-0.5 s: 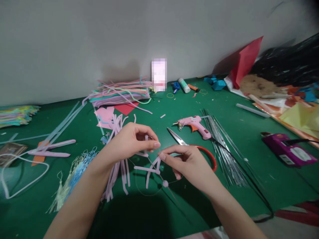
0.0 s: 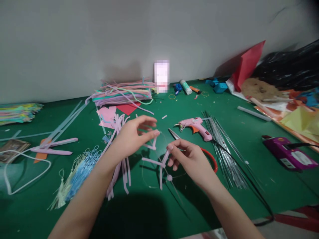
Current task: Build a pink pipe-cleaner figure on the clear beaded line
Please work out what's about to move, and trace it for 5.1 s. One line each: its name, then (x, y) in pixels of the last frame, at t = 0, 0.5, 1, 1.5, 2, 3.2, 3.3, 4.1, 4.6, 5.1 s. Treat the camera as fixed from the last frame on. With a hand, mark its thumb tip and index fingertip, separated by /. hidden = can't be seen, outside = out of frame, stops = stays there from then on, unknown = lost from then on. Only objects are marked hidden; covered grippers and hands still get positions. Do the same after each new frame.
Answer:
pink pipe-cleaner figure on clear beaded frame: (160, 162) (168, 150) (161, 148) (152, 143) (156, 147) (156, 158) (156, 159) (158, 155) stops
scissors with red and yellow handles: (192, 150) (192, 150) (192, 150) (193, 155) (205, 153) (201, 164) (200, 164) (191, 161) (189, 160) (184, 160)
left hand: (159, 132)/(159, 124) (168, 151)/(171, 153) (157, 146)/(159, 147) (149, 141)/(150, 142) (148, 142)/(151, 144) unknown
right hand: (167, 145)/(168, 151) (169, 139)/(170, 149) (189, 132)/(204, 128) (195, 165)/(198, 153) (193, 164)/(194, 144) (203, 157)/(197, 145) (201, 156)/(195, 145) (192, 158)/(188, 145) (190, 157)/(187, 145) (187, 154)/(189, 143)

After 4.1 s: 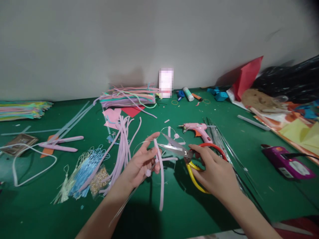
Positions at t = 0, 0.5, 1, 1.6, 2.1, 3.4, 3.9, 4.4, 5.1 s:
pink pipe-cleaner figure on clear beaded frame: (160, 155) (159, 156) (158, 155) (157, 160) (168, 150) (168, 154) (166, 154) (163, 152) (160, 152)
scissors with red and yellow handles: (192, 158) (191, 158) (186, 156) (191, 151) (196, 148) (196, 135) (189, 133) (181, 131) (187, 132)
left hand: (158, 148)/(158, 135) (158, 147)/(158, 138) (158, 148)/(158, 139) (159, 152)/(161, 146) (165, 153)/(167, 143) (163, 140)/(165, 142) (162, 138)/(164, 140) (159, 136)/(161, 137) (158, 139)/(160, 138)
right hand: (193, 160)/(190, 148) (191, 160)/(189, 148) (188, 157)/(191, 146) (197, 151)/(197, 141) (197, 153)/(198, 143) (208, 139)/(201, 133) (210, 133)/(199, 132) (200, 129)/(194, 130) (204, 127)/(194, 129)

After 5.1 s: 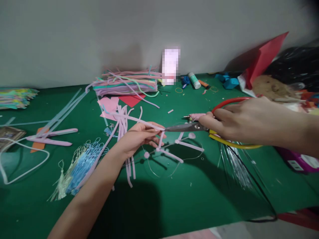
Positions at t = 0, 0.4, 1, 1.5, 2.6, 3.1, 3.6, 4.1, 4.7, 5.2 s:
pink pipe-cleaner figure on clear beaded frame: (165, 147) (165, 146) (164, 143) (164, 143) (165, 143) (165, 144) (164, 145) (162, 147) (162, 148) (158, 152)
scissors with red and yellow handles: (211, 126) (209, 127) (205, 126) (204, 119) (202, 120) (202, 120) (200, 120) (199, 124) (212, 106) (182, 132)
left hand: (164, 132)/(165, 131) (159, 131)/(163, 130) (160, 127)/(161, 128) (159, 126)/(162, 127) (160, 126)/(160, 129) (153, 126)/(161, 127) (151, 126)/(159, 128) (150, 128)/(158, 128) (161, 132)/(161, 134) (156, 135)/(156, 139)
right hand: (219, 119)/(204, 120) (212, 119)/(209, 122) (201, 147)/(206, 119) (195, 134)/(204, 117) (207, 111)/(204, 117) (207, 110)/(206, 116) (203, 111)/(207, 119) (206, 111)/(207, 120) (205, 110)/(217, 106) (183, 135)/(184, 128)

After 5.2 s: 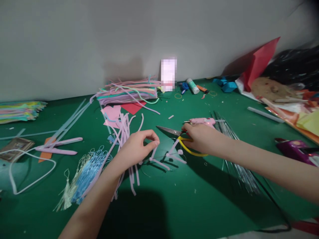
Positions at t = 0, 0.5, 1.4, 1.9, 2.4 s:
pink pipe-cleaner figure on clear beaded frame: (159, 158) (159, 140) (161, 125) (179, 117) (155, 147)
loose bunch of pink pipe cleaners: (125, 136) (125, 136) (138, 158) (129, 156) (118, 153)
left hand: (157, 141)/(157, 145) (153, 128)/(149, 132) (137, 116)/(142, 118) (138, 158)/(136, 162) (129, 147)/(127, 146)
right hand: (184, 140)/(185, 133) (184, 130)/(175, 137) (153, 147)/(152, 149) (172, 133)/(170, 137) (174, 181)/(176, 189)

